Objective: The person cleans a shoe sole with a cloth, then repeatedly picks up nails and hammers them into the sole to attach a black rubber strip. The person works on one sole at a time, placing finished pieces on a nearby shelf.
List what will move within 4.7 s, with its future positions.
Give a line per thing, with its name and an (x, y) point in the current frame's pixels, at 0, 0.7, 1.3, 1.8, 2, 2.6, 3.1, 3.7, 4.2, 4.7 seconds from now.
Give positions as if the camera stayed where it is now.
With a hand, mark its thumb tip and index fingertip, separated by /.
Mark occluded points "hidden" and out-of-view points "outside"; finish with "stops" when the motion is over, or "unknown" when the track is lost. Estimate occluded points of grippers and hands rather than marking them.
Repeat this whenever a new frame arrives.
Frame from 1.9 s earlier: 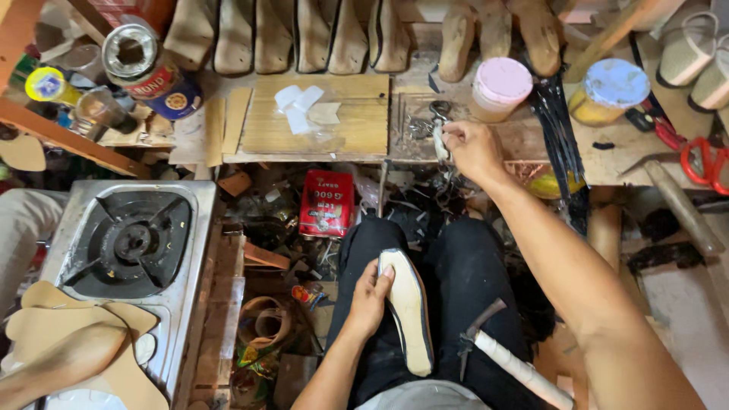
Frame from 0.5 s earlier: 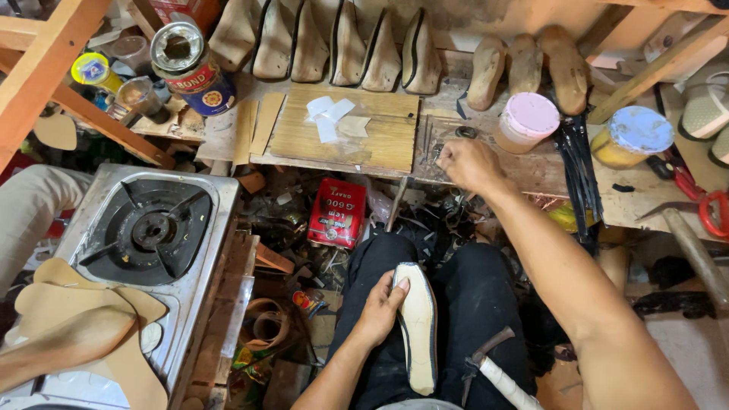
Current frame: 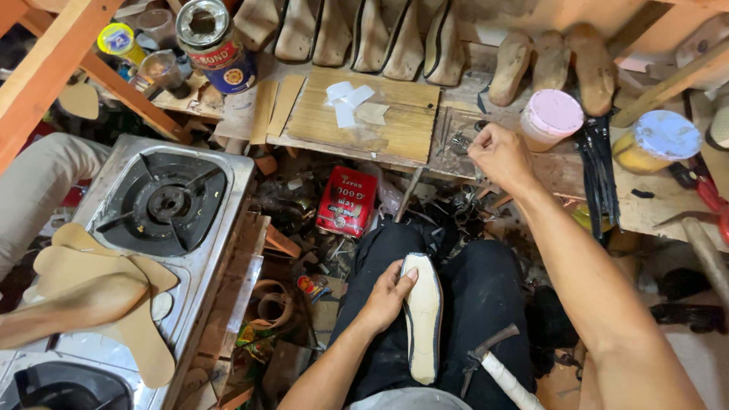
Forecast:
wooden shoe last with black-edged insole: (423, 317) (454, 329) (453, 333) (455, 328) (455, 329) (453, 330) (454, 329) (463, 321) (466, 263) (484, 76)
hammer with white-wrapped handle: (502, 375) (502, 375) (502, 375) (502, 375) (507, 378) (534, 352) (529, 356) (491, 381) (490, 396) (490, 396)
left hand: (415, 272)/(419, 264) (480, 290)/(476, 275) (474, 305)/(473, 285) (470, 300)/(473, 296) (468, 300)/(471, 297) (471, 309)/(470, 293) (474, 312)/(469, 281) (479, 296)/(470, 273) (431, 239)/(414, 206) (410, 243)/(408, 239)
right hand: (473, 149)/(478, 149) (498, 284)/(491, 277) (480, 301)/(474, 296) (487, 344)/(493, 331) (500, 401)/(503, 357) (513, 360)/(518, 338) (508, 357)/(508, 346) (489, 396)/(498, 367) (482, 302)/(497, 266) (483, 103)/(510, 85)

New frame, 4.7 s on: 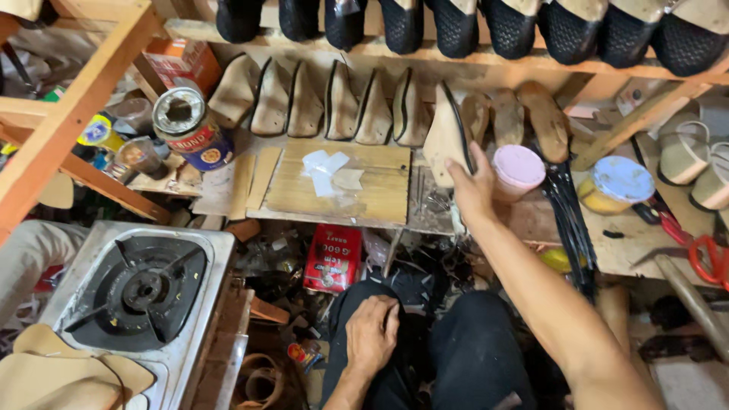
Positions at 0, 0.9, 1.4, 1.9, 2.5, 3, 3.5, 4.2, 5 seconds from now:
wooden shoe last with black-edged insole: (448, 139) (443, 109) (447, 134) stops
bare wooden shoe last: (476, 116) (476, 116) (476, 125) (459, 195) (455, 341) (454, 349) (451, 350) (452, 350) (446, 350)
tan insole with black edging: hidden hidden hidden hidden hidden hidden outside outside (476, 346)
left hand: (396, 308)/(394, 304) (397, 302)/(394, 298) (399, 302)/(397, 297) (415, 308)/(408, 291) (406, 351)/(417, 304) (404, 355)/(419, 313) (396, 360)/(414, 314) (397, 362)/(418, 312) (405, 359)/(398, 315)
right hand: (449, 164)/(472, 145) (436, 150)/(438, 125) (487, 126)/(492, 107) (481, 220)/(485, 188) outside outside outside outside (453, 353)/(453, 335)

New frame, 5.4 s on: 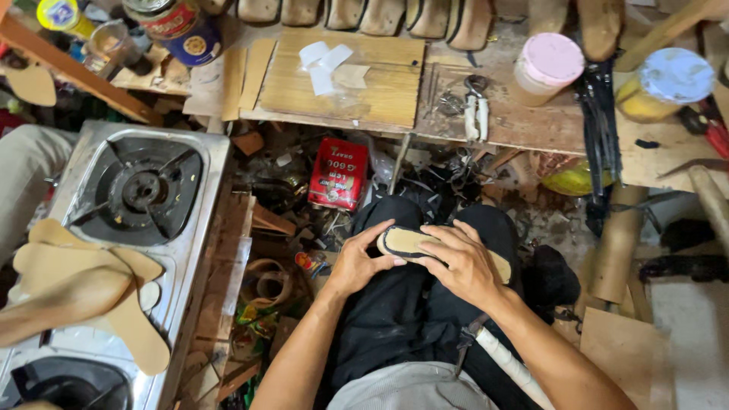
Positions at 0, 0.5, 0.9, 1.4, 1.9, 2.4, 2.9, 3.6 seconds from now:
tan insole with black edging: (439, 248) (437, 249) (440, 251) (417, 277) (421, 279) (431, 251) (431, 244) (444, 248)
left hand: (400, 263)/(392, 221) (401, 264)/(393, 218) (403, 237)/(399, 226) (357, 267)/(359, 249) (358, 269)/(363, 249) (399, 240)/(396, 229) (412, 241)/(403, 234) (408, 247)/(396, 237)
right hand: (426, 263)/(425, 245) (421, 263)/(419, 245) (422, 267)/(418, 250) (482, 295)/(487, 262) (482, 296)/(488, 268) (442, 270)/(450, 246) (439, 257)/(448, 238) (471, 102)/(472, 96)

